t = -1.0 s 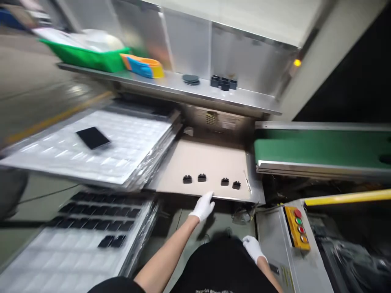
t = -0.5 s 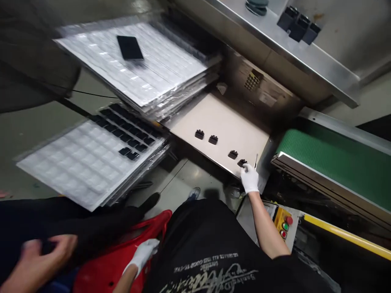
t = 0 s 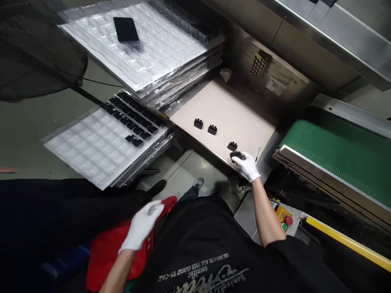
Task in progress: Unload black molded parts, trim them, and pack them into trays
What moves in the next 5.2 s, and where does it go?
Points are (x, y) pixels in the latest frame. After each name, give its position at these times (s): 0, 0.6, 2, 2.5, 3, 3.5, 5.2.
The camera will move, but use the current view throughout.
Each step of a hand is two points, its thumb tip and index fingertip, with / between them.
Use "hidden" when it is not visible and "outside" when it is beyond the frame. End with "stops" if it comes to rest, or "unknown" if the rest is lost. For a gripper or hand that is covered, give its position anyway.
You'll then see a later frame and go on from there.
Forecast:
black molded part: (237, 155) (143, 175) outside outside (204, 175) (244, 160) hidden
right hand: (232, 158)/(233, 156) (129, 185)/(139, 156) (26, 147)/outside (17, 151)/outside (200, 181)/(202, 171) (241, 164)/(241, 164) outside

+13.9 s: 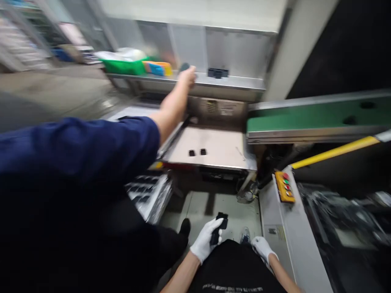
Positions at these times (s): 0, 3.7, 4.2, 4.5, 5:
black molded part: (222, 220) (248, 233) (252, 204) (254, 192) (257, 173)
black molded part: (214, 237) (252, 251) (243, 193) (231, 167) (237, 156)
left hand: (220, 222)/(216, 227) (253, 227)/(251, 232) (249, 184)/(249, 186) (228, 161)/(234, 161) (241, 154)/(241, 152)

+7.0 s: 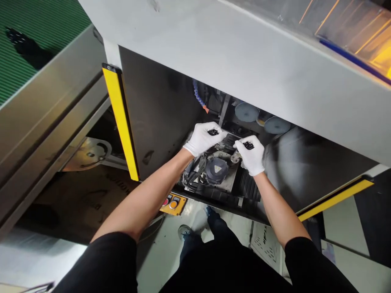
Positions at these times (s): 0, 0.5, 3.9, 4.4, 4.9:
air blow gun: hidden hidden hidden (119, 259) (106, 274)
left hand: (227, 133)/(220, 137) (231, 131)/(221, 133) outside unknown

